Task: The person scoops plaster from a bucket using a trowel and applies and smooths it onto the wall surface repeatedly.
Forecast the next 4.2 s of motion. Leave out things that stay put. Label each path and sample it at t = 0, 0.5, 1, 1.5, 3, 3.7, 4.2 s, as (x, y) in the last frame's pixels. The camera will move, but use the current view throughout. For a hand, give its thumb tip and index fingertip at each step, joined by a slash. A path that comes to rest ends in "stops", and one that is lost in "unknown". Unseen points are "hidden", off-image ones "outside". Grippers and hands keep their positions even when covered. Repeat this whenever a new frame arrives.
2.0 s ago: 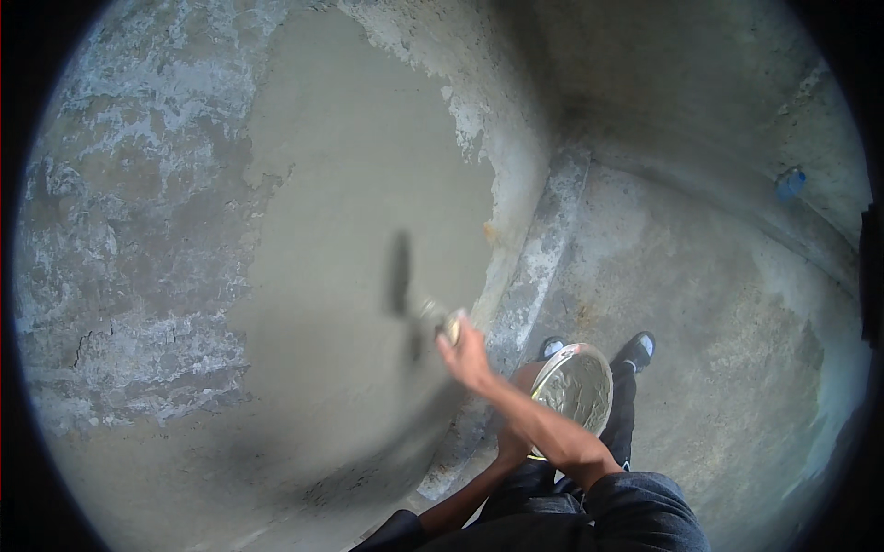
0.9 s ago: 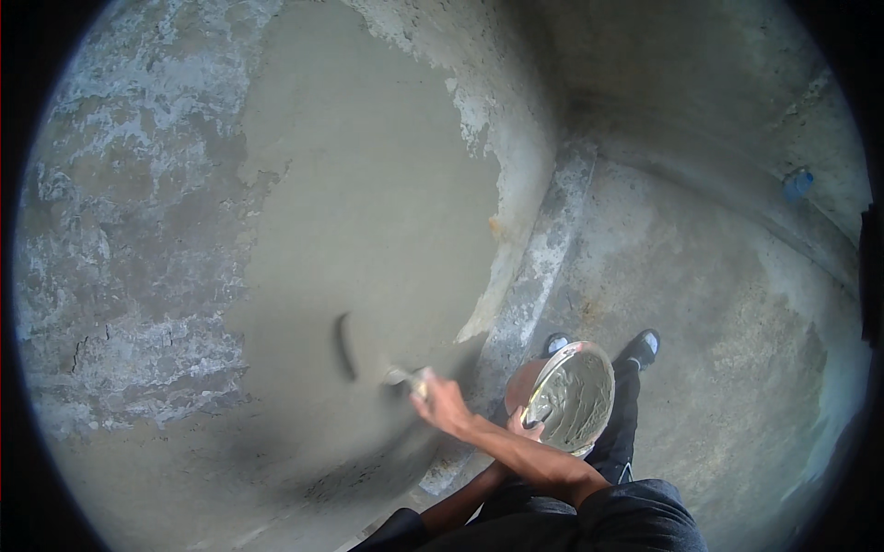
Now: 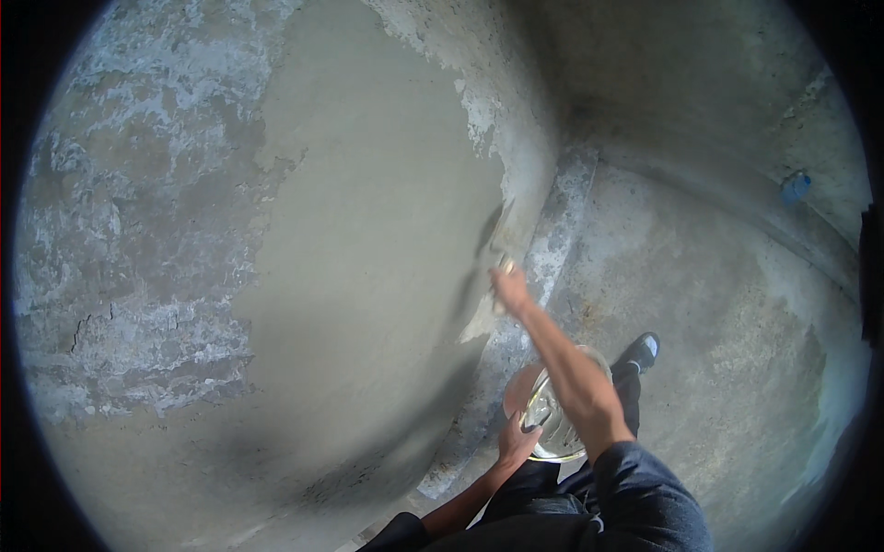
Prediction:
metal trowel with wooden handle: (501, 251) (437, 161) (680, 384) (748, 419) (652, 446) (605, 373) (543, 263)
reddish plastic plaster bucket: (550, 407) (559, 400) (577, 376) (594, 419) (585, 462) (559, 416) (555, 428)
left hand: (539, 425)/(524, 416) (540, 412)/(512, 394) (539, 385)/(521, 352) (546, 386)/(541, 364) (519, 445)/(513, 431) (520, 432)/(506, 420) (535, 455)/(526, 452)
right hand: (488, 271)/(491, 270) (442, 217)/(453, 197) (685, 408)/(676, 412) (736, 473)/(750, 457) (668, 483)/(674, 453) (612, 424)/(618, 395) (541, 295)/(546, 280)

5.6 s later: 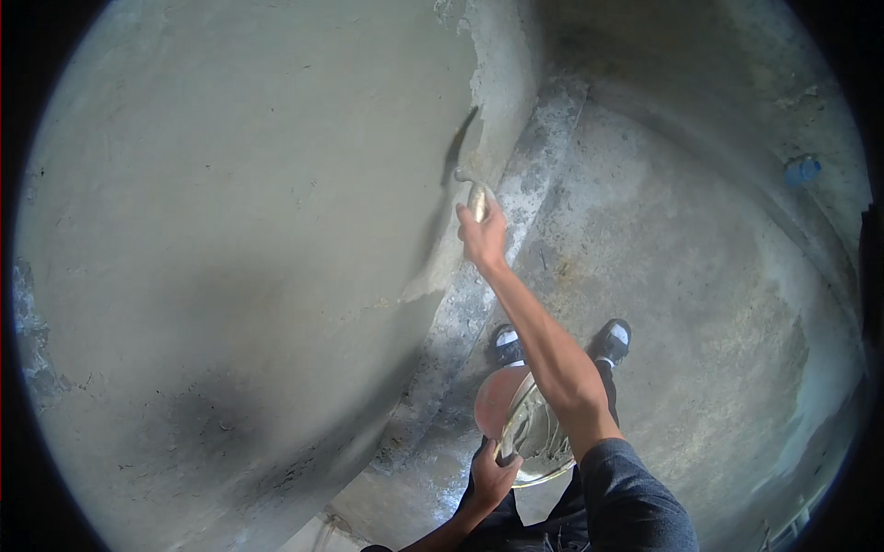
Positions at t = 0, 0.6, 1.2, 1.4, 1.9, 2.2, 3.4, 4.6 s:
metal trowel with wooden handle: (470, 168) (467, 163) (442, 223) (472, 183) (576, 301) (681, 444) (617, 484) (604, 433)
reddish plastic plaster bucket: (524, 420) (522, 422) (516, 423) (525, 421) (533, 432) (536, 439) outside (504, 414)
left hand: (516, 454)/(503, 448) (514, 456)/(501, 449) (510, 456)/(496, 450) (517, 454)/(502, 448) (528, 451)/(514, 431) (526, 457)/(508, 416) outside (485, 432)/(465, 401)
right hand: (453, 215)/(468, 194) (458, 204)/(467, 182) (445, 262)/(458, 227) (461, 220)/(466, 202) (581, 358)/(587, 323) (655, 513)/(679, 476) (667, 486)/(667, 476) (597, 497)/(611, 450)

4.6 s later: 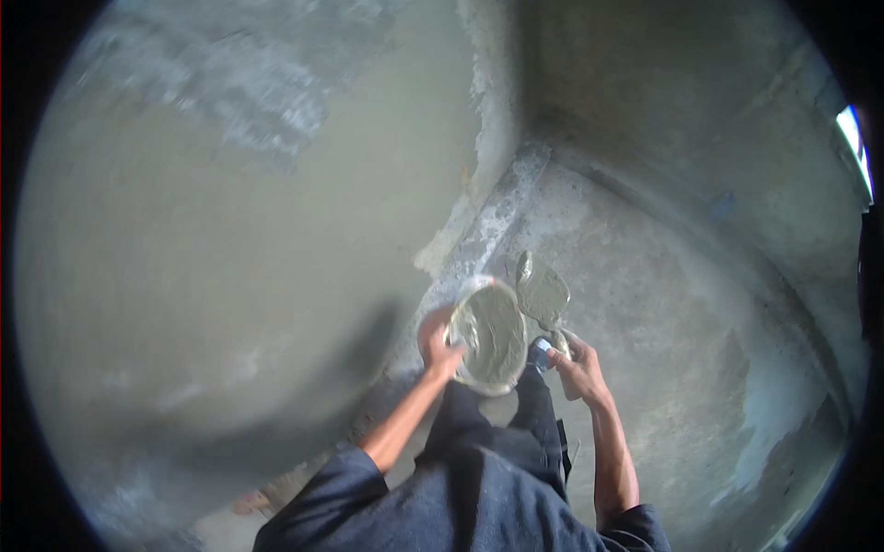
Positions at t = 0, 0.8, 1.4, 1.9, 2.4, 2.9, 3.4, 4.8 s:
metal trowel with wooden handle: (547, 306) (452, 200) (451, 187) (473, 200) (473, 200) (467, 210) (447, 199) (412, 228)
reddish plastic plaster bucket: (482, 335) (476, 370) (479, 368) (478, 365) (476, 362) (477, 363) (471, 358) (489, 344)
left hand: (469, 345)/(455, 327) (471, 389)/(463, 382) (475, 388)/(467, 380) (471, 383)/(464, 375) (470, 380)/(462, 373) (470, 381)/(462, 375) (468, 379)/(459, 372) (475, 360)/(463, 349)
right hand: (550, 351)/(555, 331) (445, 230)/(458, 218) (450, 216)/(455, 208) (461, 221)/(478, 210) (460, 217)/(470, 209) (454, 227)/(464, 218) (442, 224)/(453, 209) (427, 265)/(438, 237)

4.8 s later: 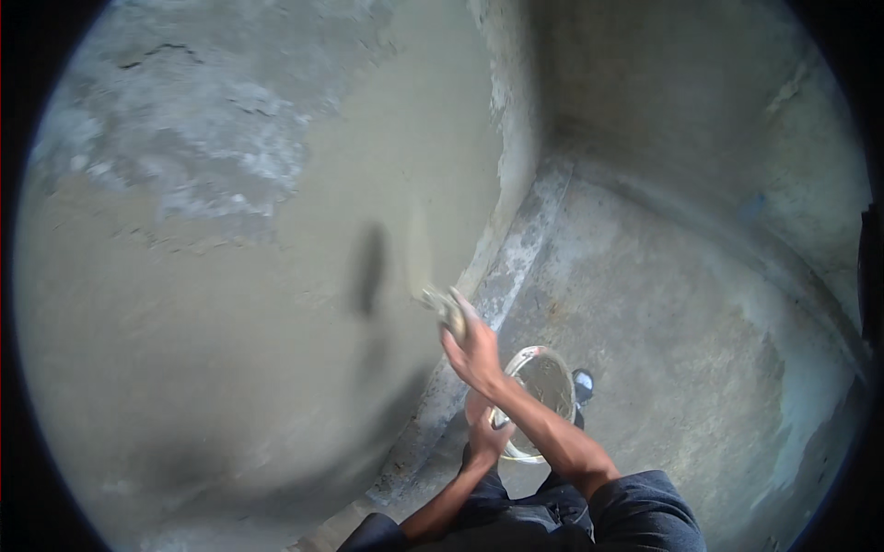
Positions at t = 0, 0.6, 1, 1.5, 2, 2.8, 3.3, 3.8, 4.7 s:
metal trowel with wooden handle: (428, 283) (726, 400) (667, 372) (597, 424) (666, 439) (742, 444) (711, 446) (666, 446) (664, 427)
reddish plastic plaster bucket: (528, 400) (549, 374) (536, 414) (481, 466) (549, 439) (655, 453) (621, 449) (584, 455) (580, 427)
left hand: (513, 420)/(499, 407) (518, 384)/(504, 361) (509, 412)/(502, 380) (484, 455)/(477, 415) (466, 422)/(463, 422) (606, 452)/(576, 427) (572, 448)/(549, 419) (554, 467)/(557, 465) (538, 452)/(542, 440)
right hand: (451, 327)/(462, 293) (707, 419)/(707, 412) (652, 397)/(653, 378) (598, 428)/(591, 430) (647, 445)/(638, 434) (710, 458)/(713, 452) (678, 470)/(687, 456) (646, 473)/(652, 463) (643, 450)/(649, 447)

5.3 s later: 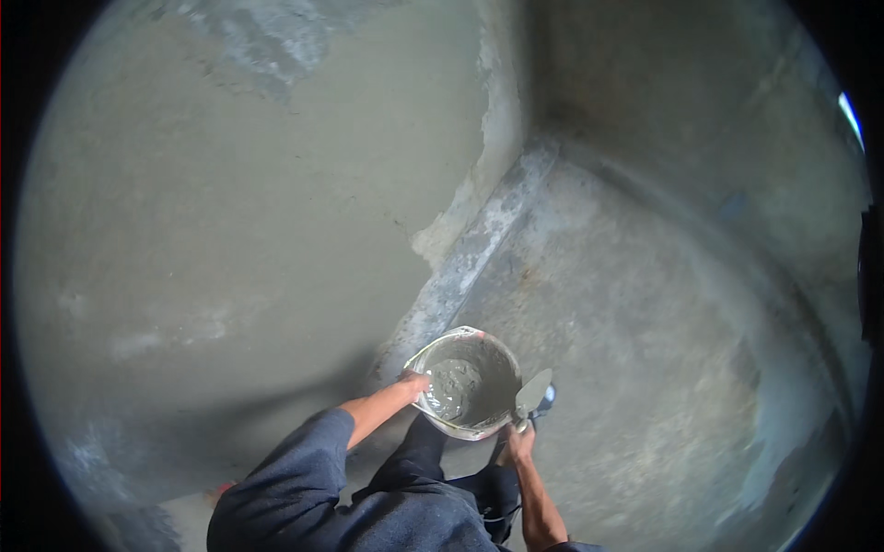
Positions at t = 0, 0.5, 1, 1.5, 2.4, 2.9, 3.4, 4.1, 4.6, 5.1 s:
metal trowel with wooden handle: (530, 403) (521, 384) (475, 354) (478, 353) (461, 382) (433, 270) (411, 283) (375, 258) (368, 274) (407, 278)
reddish plastic plaster bucket: (463, 382) (436, 371) (448, 339) (456, 344) (434, 347) (440, 374) (478, 403) (447, 375) (458, 385) (469, 394)
left hand: (429, 388)/(423, 379) (407, 363)/(411, 345) (421, 322)/(443, 302) (438, 325)/(452, 314) (401, 351)/(403, 340) (409, 386)/(407, 382) (438, 430)/(443, 429) (411, 395)/(408, 389) (421, 408)/(419, 411) (424, 408)/(424, 406)
right hand: (513, 423)/(518, 417) (518, 417)/(525, 412) (496, 374)/(498, 358) (482, 365)/(485, 358) (475, 412)/(482, 396) (432, 299)/(442, 286) (405, 309)/(421, 295) (376, 281)/(388, 269) (370, 302)/(383, 288) (390, 293)/(401, 287)

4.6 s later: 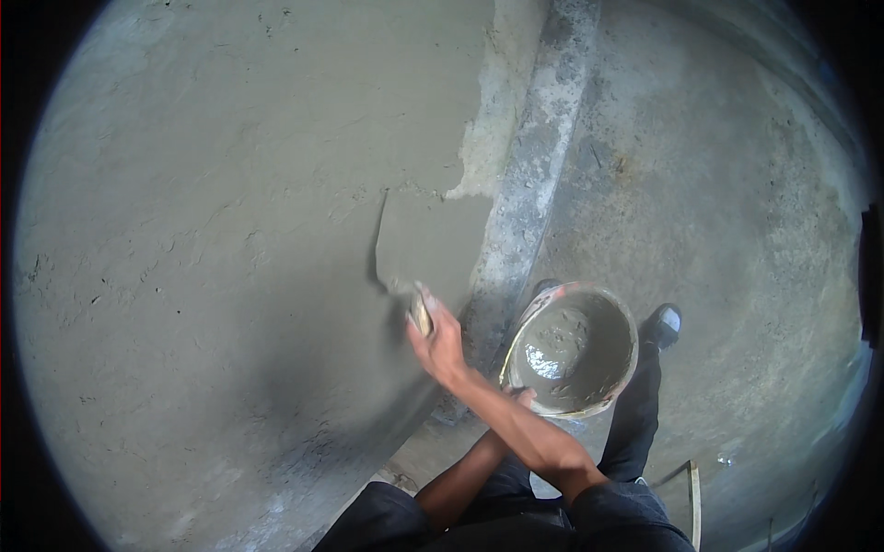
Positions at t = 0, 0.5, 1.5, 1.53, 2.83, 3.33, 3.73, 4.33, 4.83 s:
metal trowel with wooden handle: (398, 269) (461, 239) (440, 229) (440, 224) (381, 265) (451, 218) (390, 243) (434, 223) (403, 210)
left hand: (533, 395)/(530, 398) (534, 386)/(534, 378) (531, 386)/(527, 386) (533, 388)/(529, 387) (543, 402)/(541, 397) (534, 385)/(537, 387) (536, 396)/(536, 398) (534, 383)/(537, 383) (538, 392)/(536, 387)
right hand: (419, 313)/(430, 281) (445, 273)/(458, 254) (437, 279)/(452, 253) (434, 273)/(449, 247) (399, 308)/(412, 271) (448, 265)/(464, 239) (396, 294)/(410, 265) (434, 259)/(445, 251) (427, 253)/(436, 246)

